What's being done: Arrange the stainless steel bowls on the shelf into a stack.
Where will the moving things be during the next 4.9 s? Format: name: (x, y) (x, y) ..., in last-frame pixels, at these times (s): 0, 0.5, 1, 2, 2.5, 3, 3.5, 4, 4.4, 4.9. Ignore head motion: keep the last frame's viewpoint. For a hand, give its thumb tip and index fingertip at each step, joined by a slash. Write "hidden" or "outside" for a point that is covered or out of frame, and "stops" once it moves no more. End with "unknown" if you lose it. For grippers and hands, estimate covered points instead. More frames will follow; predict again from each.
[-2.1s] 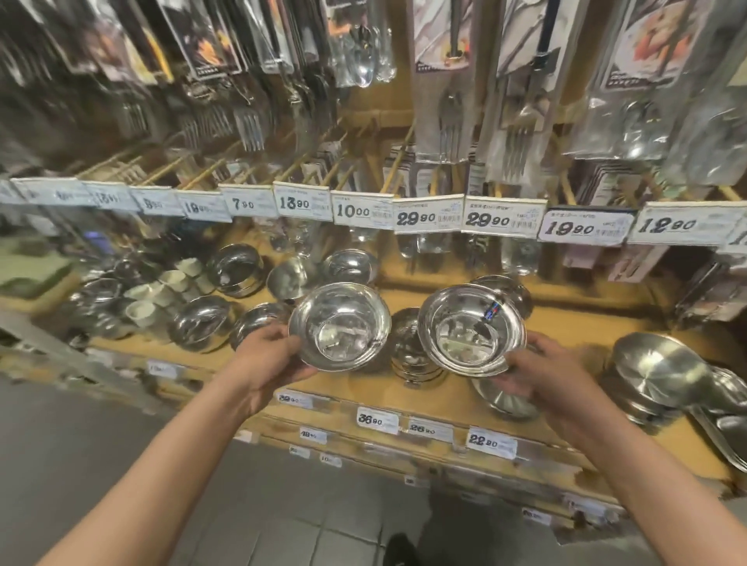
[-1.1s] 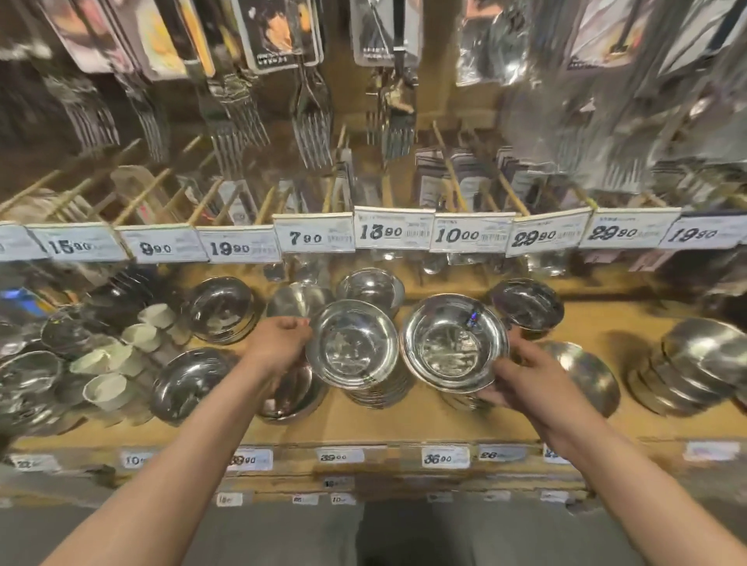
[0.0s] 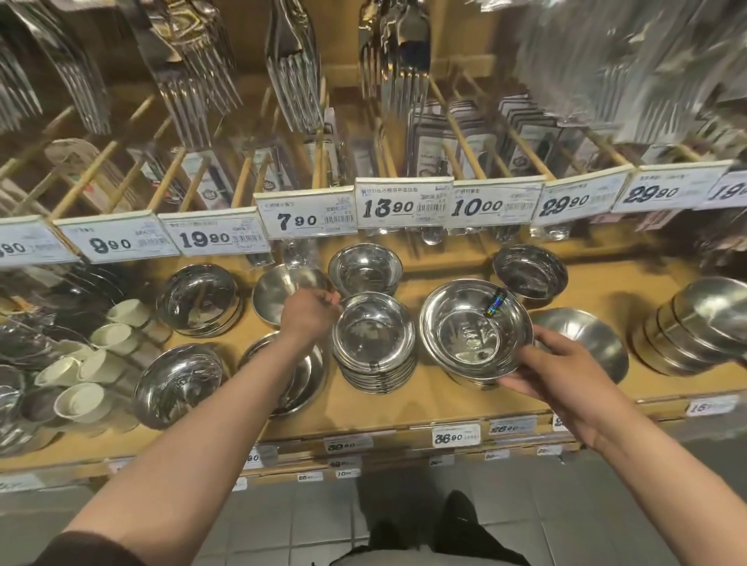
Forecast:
wide-rimmed steel bowl with blue sticker: (475, 329) (462, 334) (459, 343) (394, 356) (389, 311) (372, 320) (374, 329) stops
left hand: (338, 305)/(342, 310) (343, 307)/(343, 311) (330, 318)/(339, 320) (354, 335)/(367, 325) (348, 317)/(341, 307) (329, 334)/(327, 318) (330, 334)/(330, 324) (328, 333)/(330, 322) (337, 325)/(349, 339) (342, 332)/(351, 334)
right hand: (507, 354)/(499, 333) (495, 357)/(485, 333) (491, 365)/(481, 341) (435, 324)/(429, 301) (419, 326)/(417, 317) (405, 324)/(408, 309) (411, 332)/(410, 333) (412, 333)/(413, 336) (412, 317)/(413, 343) (416, 320)/(397, 333)

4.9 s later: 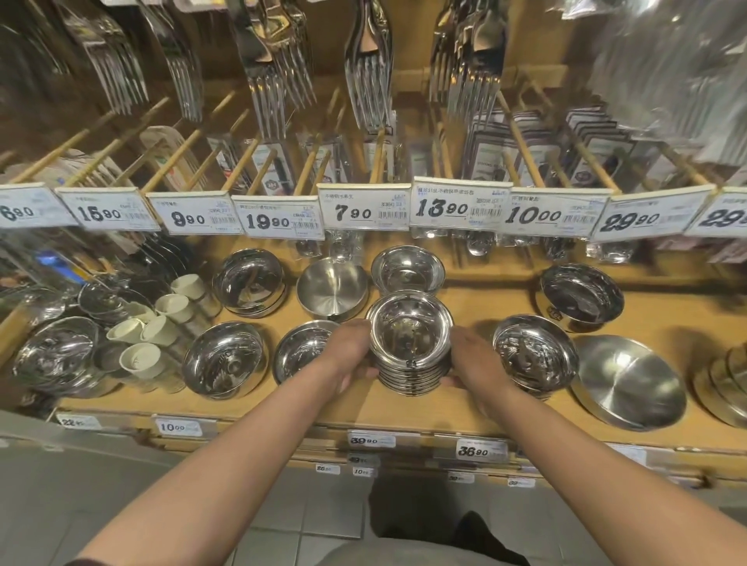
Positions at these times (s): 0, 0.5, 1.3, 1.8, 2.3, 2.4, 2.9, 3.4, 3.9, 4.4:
polished steel bowl: (308, 354) (308, 354) (308, 354) (308, 354) (309, 360) (307, 359) (342, 322) (480, 383) (448, 389) (456, 406)
left hand: (378, 329)/(387, 332) (348, 321)/(353, 325) (256, 443)/(252, 425) (197, 397)/(193, 389) (193, 394)/(189, 383) (190, 394)/(187, 381) (235, 357)/(239, 357) (289, 379)/(288, 368) (308, 390)/(266, 362) (283, 390)/(272, 387)
right hand: (453, 326)/(433, 337) (457, 332)/(460, 330) (396, 423)/(396, 396) (318, 356)/(330, 340) (333, 361)/(347, 347) (334, 356)/(346, 343) (373, 332)/(366, 312) (500, 419)/(508, 387) (480, 420)/(479, 385) (487, 437)/(485, 403)

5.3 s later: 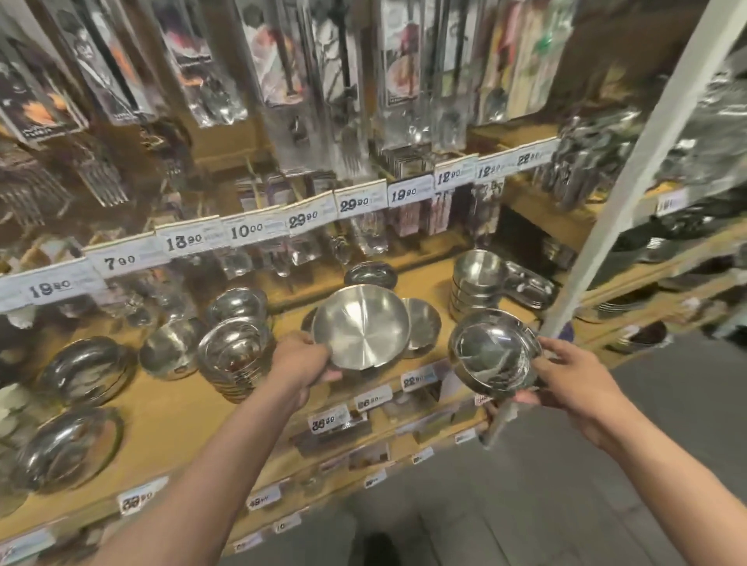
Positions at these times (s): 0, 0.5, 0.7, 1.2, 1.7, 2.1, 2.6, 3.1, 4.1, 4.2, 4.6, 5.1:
polished steel bowl: (495, 352) (491, 310) (485, 304) (472, 319) (469, 317) (413, 305) (327, 314) (332, 317) stops
brushed steel bowl: (361, 327) (412, 306) (412, 312) stops
left hand: (333, 354)/(319, 342) (391, 318)/(380, 313) (397, 324)/(381, 323) (391, 336)/(380, 338) (394, 326)/(383, 330) (366, 297)/(375, 309) (299, 317)/(300, 324) (303, 314)/(303, 328) (289, 285)/(291, 296) (285, 281)/(287, 294) (263, 302)/(271, 306) (264, 293)/(272, 295)
right hand: (523, 364)/(516, 341) (516, 316)/(508, 296) (508, 311)/(502, 290) (500, 314)/(487, 299) (495, 309)/(482, 293) (434, 298)/(421, 286) (343, 303)/(343, 300) (355, 309)/(349, 308) (381, 273)/(380, 278) (386, 266)/(387, 271) (387, 280)/(390, 280) (387, 267)/(393, 271)

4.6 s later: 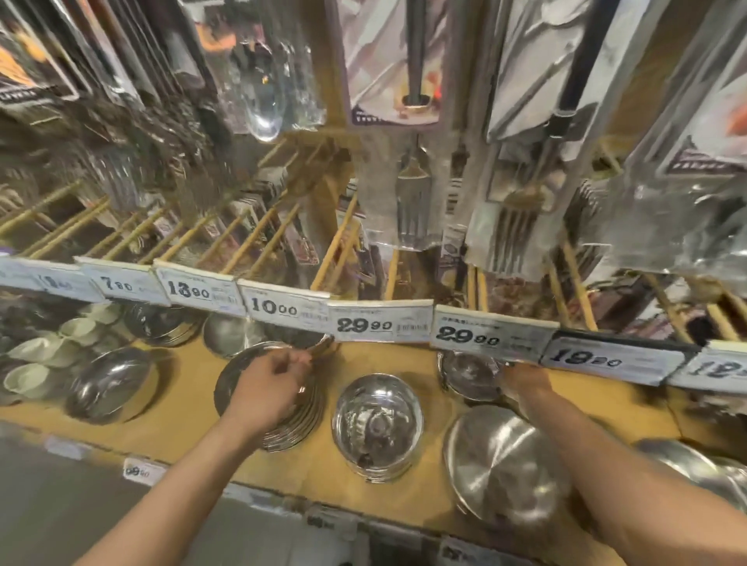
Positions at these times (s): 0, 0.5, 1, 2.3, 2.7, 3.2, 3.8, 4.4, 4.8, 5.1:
polished steel bowl: (473, 372) (482, 369) (482, 382) (356, 426) (295, 383) (275, 370) (198, 381) (153, 409) (185, 403) (193, 399)
wide-rimmed steel bowl: (298, 336) (298, 336) (298, 336) (298, 336) (296, 323) (264, 320) (115, 360) outside outside outside
left hand: (306, 356)/(313, 366) (313, 344)/(322, 351) (271, 335)/(281, 334) (243, 339)/(234, 347) (270, 332)/(271, 331) (238, 312)/(244, 307) (76, 386)/(73, 384) outside outside outside
right hand: (498, 372)/(504, 368) (505, 361)/(511, 371) (511, 385)/(516, 402) (400, 474)/(380, 455) (339, 411)/(313, 386) (315, 386)/(291, 365) (232, 392)/(221, 380) (168, 414)/(171, 397) (205, 404)/(200, 401) (212, 404)/(218, 397)

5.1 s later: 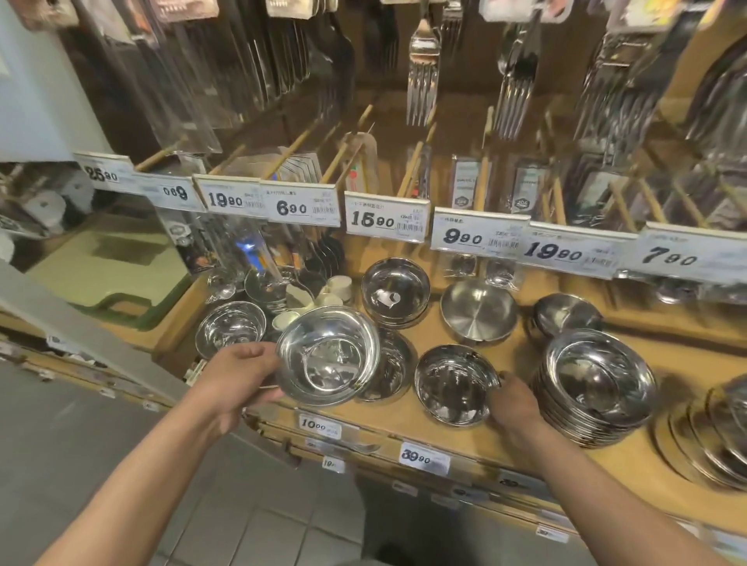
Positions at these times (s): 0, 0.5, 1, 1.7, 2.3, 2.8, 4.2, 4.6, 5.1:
wide-rimmed steel bowl: (328, 356) (361, 354) (460, 359) outside outside (621, 365) (605, 372) stops
polished steel bowl: (388, 365) (388, 365) (388, 365) (388, 365) (388, 365) (388, 365) (388, 365) (371, 365) (372, 374)
left hand: (287, 369)/(293, 370) (318, 361)/(326, 358) (412, 351)/(420, 354) outside outside (563, 366)/(571, 374) (388, 387)/(386, 388) (349, 383)/(350, 386) (354, 403)/(351, 382)
right hand: (492, 392)/(486, 384) (488, 406)/(495, 387) (532, 365)/(511, 362) outside outside (670, 385)/(665, 364) (532, 414)/(525, 397) (480, 404)/(484, 390) (474, 399)/(475, 382)

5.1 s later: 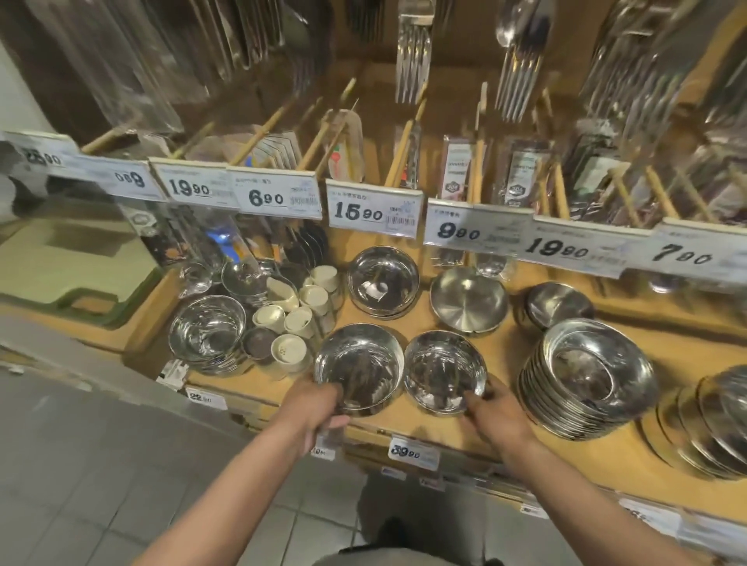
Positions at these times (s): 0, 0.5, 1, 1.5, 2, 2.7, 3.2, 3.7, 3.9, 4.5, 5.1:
polished steel bowl: (445, 372) (424, 397) (424, 397) hidden hidden hidden hidden hidden hidden hidden hidden
polished steel bowl: (360, 369) (405, 339) (433, 333) (419, 357) (421, 366) (423, 378) (423, 378) (423, 378) (423, 378) (423, 378) hidden
polished steel bowl: (383, 280) (383, 280) (383, 280) (383, 280) (383, 280) (383, 280) (388, 285) (394, 290) (412, 307) (427, 352) (427, 354)
left hand: (341, 401)/(338, 379) (385, 372)/(392, 371) (395, 325)/(398, 329) (390, 343)/(391, 362) (394, 347)/(399, 355) (341, 322)/(350, 325) (338, 323)/(350, 313) (352, 278)/(348, 286) (374, 294)/(379, 297) (389, 342)/(396, 335) (390, 341)/(392, 342)
right hand: (465, 393)/(466, 375) (462, 344)/(458, 344) (467, 349)/(459, 336) (443, 373)/(442, 357) (450, 377)/(442, 354) (423, 290)/(425, 298) unknown

